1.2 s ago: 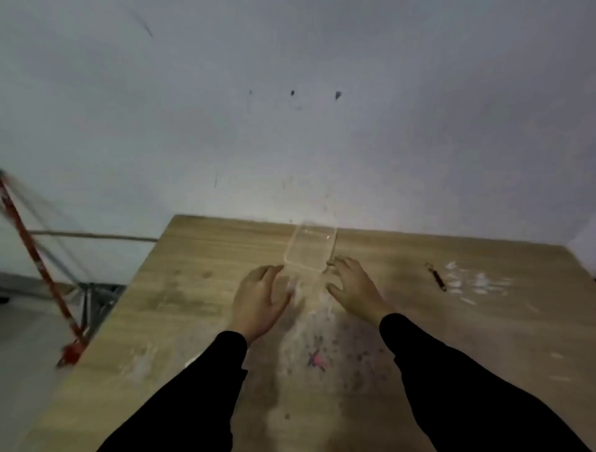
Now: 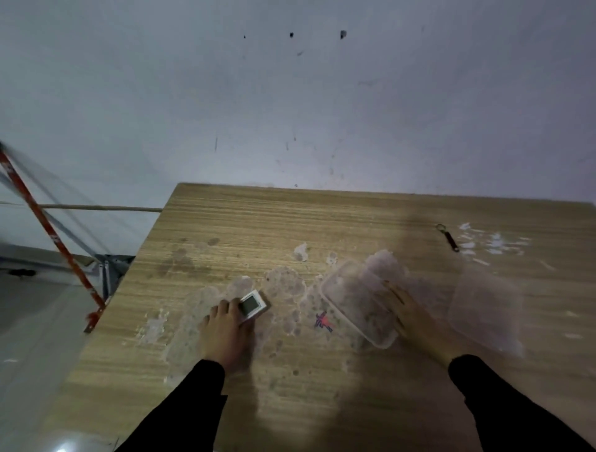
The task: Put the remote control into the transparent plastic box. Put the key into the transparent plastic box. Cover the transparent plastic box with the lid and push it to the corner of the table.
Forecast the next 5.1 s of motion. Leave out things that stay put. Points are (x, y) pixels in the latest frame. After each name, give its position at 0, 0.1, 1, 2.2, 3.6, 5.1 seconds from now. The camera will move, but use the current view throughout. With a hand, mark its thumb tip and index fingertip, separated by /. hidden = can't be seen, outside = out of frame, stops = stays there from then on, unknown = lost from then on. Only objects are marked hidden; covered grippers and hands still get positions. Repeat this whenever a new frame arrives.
white remote control: (244, 309) (263, 302) (364, 294) (357, 288) stops
dark red key with ring: (450, 239) (450, 239) (450, 239) (371, 298) (367, 321) (367, 321)
transparent plastic lid: (485, 308) (485, 308) (485, 308) (485, 308) (389, 286) (359, 304)
left hand: (253, 322)/(238, 313) (270, 312)/(259, 297) (356, 311)/(358, 288) (337, 299)/(343, 297) (319, 283)/(325, 294) (356, 305)/(345, 270)
right hand: (396, 314)/(376, 286) (385, 307)/(369, 284) (397, 295)/(405, 291) (374, 300)/(373, 295) (448, 267)/(432, 267) (394, 286)/(390, 284)

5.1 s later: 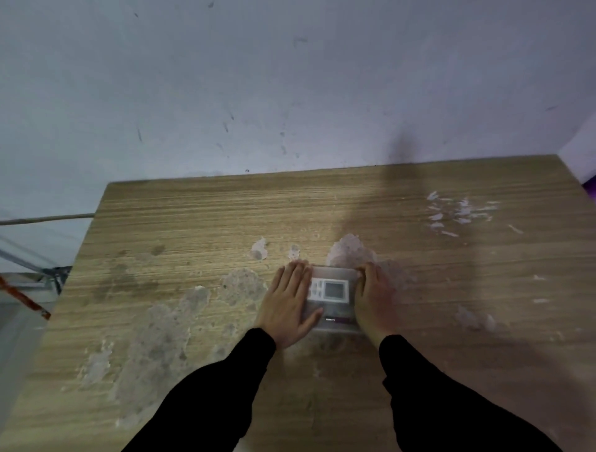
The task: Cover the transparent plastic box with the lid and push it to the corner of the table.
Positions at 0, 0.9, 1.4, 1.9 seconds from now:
transparent plastic box: (328, 301) (347, 289) (486, 208) (532, 168)
white remote control: (322, 290) (353, 282) (488, 196) (532, 158)
dark red key with ring: (336, 320) hidden hidden (541, 181)
transparent plastic lid: (328, 297) (349, 286) (488, 205) (534, 165)
left hand: (322, 305)/(308, 266) (347, 307)/(331, 285) (464, 235)/(462, 221) (498, 202)/(515, 178)
right hand: (361, 276)/(357, 273) (356, 303)/(369, 263) (496, 235)/(492, 234) (536, 209)/(546, 181)

